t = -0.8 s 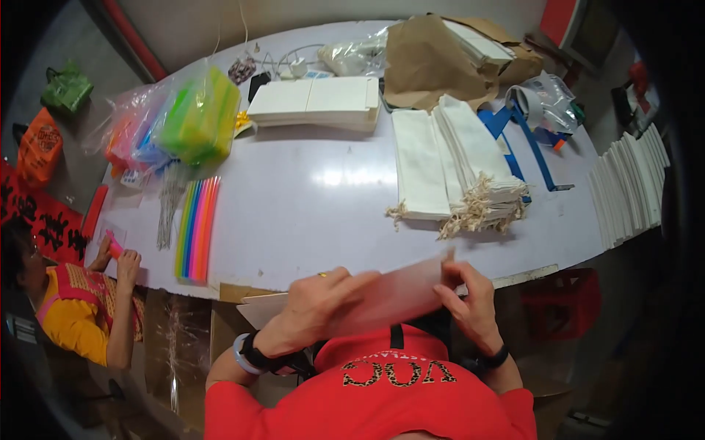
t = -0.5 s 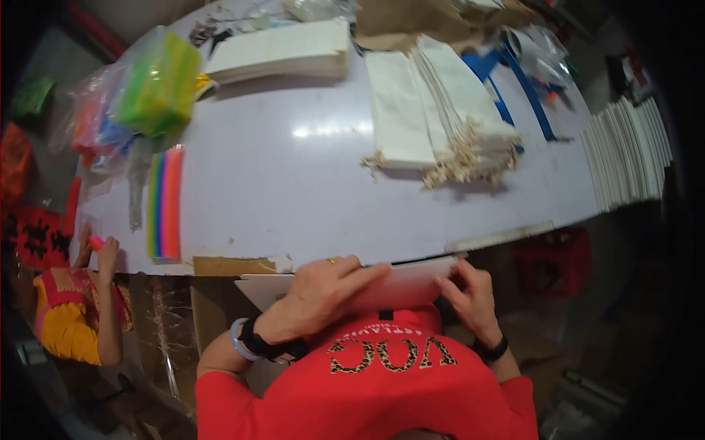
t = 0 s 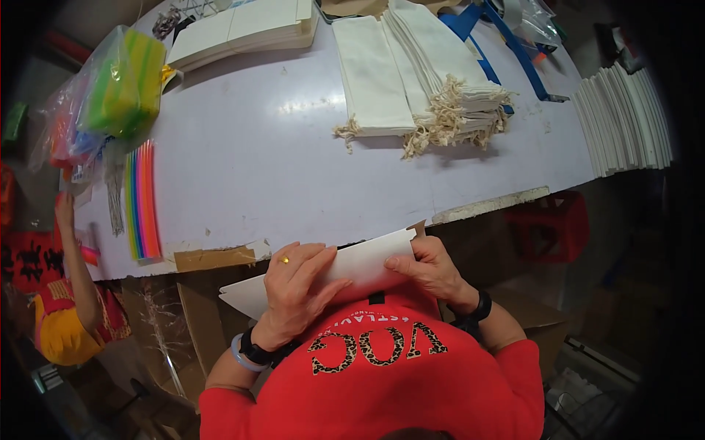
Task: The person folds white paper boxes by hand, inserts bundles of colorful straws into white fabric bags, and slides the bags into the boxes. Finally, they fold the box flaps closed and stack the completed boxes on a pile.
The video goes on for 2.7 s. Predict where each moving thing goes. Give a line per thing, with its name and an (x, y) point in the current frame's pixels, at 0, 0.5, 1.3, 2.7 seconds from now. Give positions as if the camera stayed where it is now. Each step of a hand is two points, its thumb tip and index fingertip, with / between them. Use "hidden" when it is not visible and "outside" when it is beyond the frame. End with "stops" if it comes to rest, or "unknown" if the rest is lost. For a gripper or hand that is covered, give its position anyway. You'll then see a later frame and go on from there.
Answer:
flat white paper box: (323, 276) (312, 280) (308, 256) (327, 219)
left hand: (343, 278)/(334, 249) (336, 272)/(324, 255) (293, 228)/(274, 236) (305, 215)/(300, 205)
right hand: (387, 262)/(377, 258) (382, 247)/(389, 236) (373, 216)/(373, 200) (409, 220)/(426, 175)

